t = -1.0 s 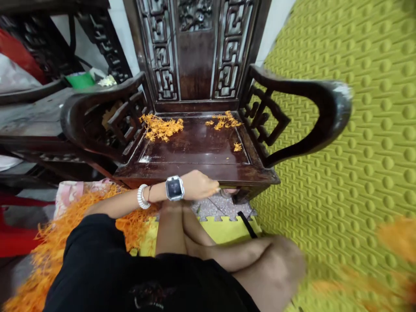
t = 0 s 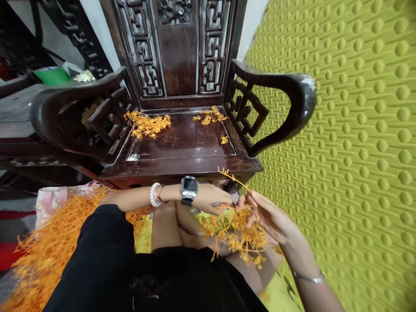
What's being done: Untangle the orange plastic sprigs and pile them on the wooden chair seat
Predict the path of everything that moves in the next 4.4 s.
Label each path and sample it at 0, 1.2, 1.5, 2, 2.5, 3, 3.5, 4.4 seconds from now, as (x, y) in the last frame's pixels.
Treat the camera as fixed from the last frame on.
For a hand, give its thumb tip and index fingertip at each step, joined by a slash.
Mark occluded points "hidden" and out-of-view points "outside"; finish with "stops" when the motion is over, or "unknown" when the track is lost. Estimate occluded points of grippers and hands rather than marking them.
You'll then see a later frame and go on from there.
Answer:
tangled bunch of orange plastic sprigs: (239, 232) (240, 273) (237, 266) (221, 276) (208, 248) (232, 245) (253, 213) (235, 236)
left hand: (227, 218)/(225, 213) (202, 193)/(199, 191) (200, 181)/(206, 183) (230, 219)/(218, 220) (215, 182)/(204, 201) (222, 113)/(210, 134) (220, 125)/(218, 126) (220, 200)/(235, 196)
right hand: (253, 197)/(251, 209) (237, 248)/(237, 253) (234, 226)/(230, 222) (225, 231)/(234, 246) (221, 213)/(227, 230) (275, 221)/(267, 238) (296, 202)/(283, 207) (238, 233)/(239, 235)

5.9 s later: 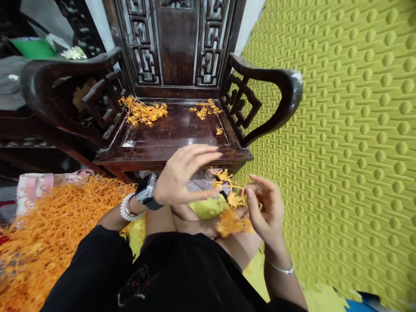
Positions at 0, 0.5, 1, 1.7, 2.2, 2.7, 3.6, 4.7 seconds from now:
tangled bunch of orange plastic sprigs: (232, 206) (216, 220) (228, 204) (242, 182) (240, 179) (240, 188) (242, 207) (248, 227)
left hand: (217, 192)/(219, 158) (222, 214)/(209, 208) (187, 147)/(186, 154) (239, 109)/(240, 114) (237, 184)/(219, 187) (214, 130)/(205, 123) (242, 200)/(240, 192) (192, 143)/(191, 151)
right hand: (249, 191)/(253, 175) (231, 218)/(235, 231) unknown

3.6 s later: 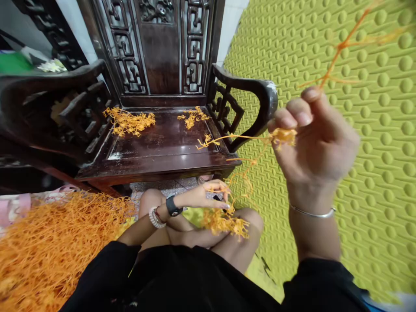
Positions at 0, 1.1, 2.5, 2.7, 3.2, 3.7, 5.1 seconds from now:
tangled bunch of orange plastic sprigs: (228, 218) (235, 238) (196, 227) (199, 235) (205, 251) hidden (271, 237)
bare orange plastic stem: hidden hidden (170, 182) (142, 182) (131, 192) (111, 136) hidden
left hand: (230, 208)/(228, 200) (176, 155)/(176, 162) (205, 205)/(211, 209) (205, 209)/(206, 216) (196, 207)/(187, 221) (167, 176)/(158, 191) unknown
right hand: (308, 95)/(311, 99) (348, 145)/(338, 155) (202, 223)/(196, 207) (195, 219)/(194, 206) (202, 238)/(208, 247) unknown

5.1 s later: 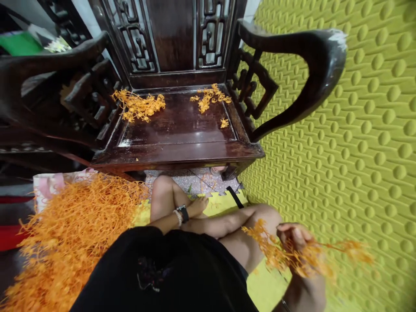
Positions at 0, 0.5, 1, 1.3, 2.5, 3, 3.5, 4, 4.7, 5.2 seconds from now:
tangled bunch of orange plastic sprigs: (296, 253) (211, 207) (177, 201) (182, 219) (174, 247) (189, 248) (206, 261) (210, 223) (220, 212) (210, 212)
right hand: (288, 226)/(278, 231) (200, 203)/(210, 196) (171, 192)/(167, 185) (187, 192)/(182, 189) unknown

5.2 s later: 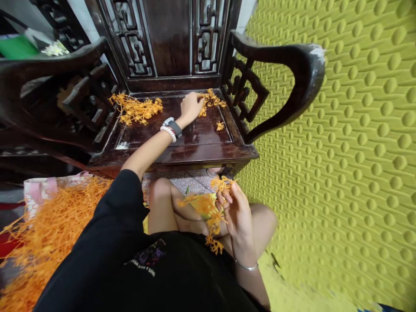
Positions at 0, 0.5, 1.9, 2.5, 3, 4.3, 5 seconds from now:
tangled bunch of orange plastic sprigs: (209, 211) (203, 205) (205, 218) (227, 205) hidden (204, 214) (205, 231)
small orange plastic sprig: hidden hidden (158, 102) (202, 131) stops
left hand: (205, 100)/(205, 102) (206, 193)/(193, 198) (171, 82)/(170, 116) (240, 158)/(227, 170) (209, 146)/(198, 157) (209, 205)/(207, 214) (203, 223)/(199, 210)
right hand: (232, 182)/(231, 192) (208, 188)/(207, 198) (234, 202)/(231, 226) (240, 182)/(237, 197) unknown

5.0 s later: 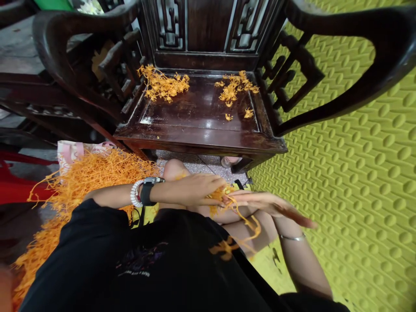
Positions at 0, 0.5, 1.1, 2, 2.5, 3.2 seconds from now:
tangled bunch of orange plastic sprigs: (228, 212) (223, 217) (223, 200) (260, 163) (276, 188) (198, 211)
left hand: (226, 205)/(220, 194) (216, 206)/(212, 203) (180, 135)/(177, 145) (255, 94)/(252, 95) (233, 180)/(238, 170) (232, 165)/(214, 179)
right hand: (310, 218)/(236, 204) (222, 208)/(238, 215) (226, 210)/(242, 218) (252, 181)/(272, 200) (248, 192)/(255, 204) (223, 178)/(219, 173)

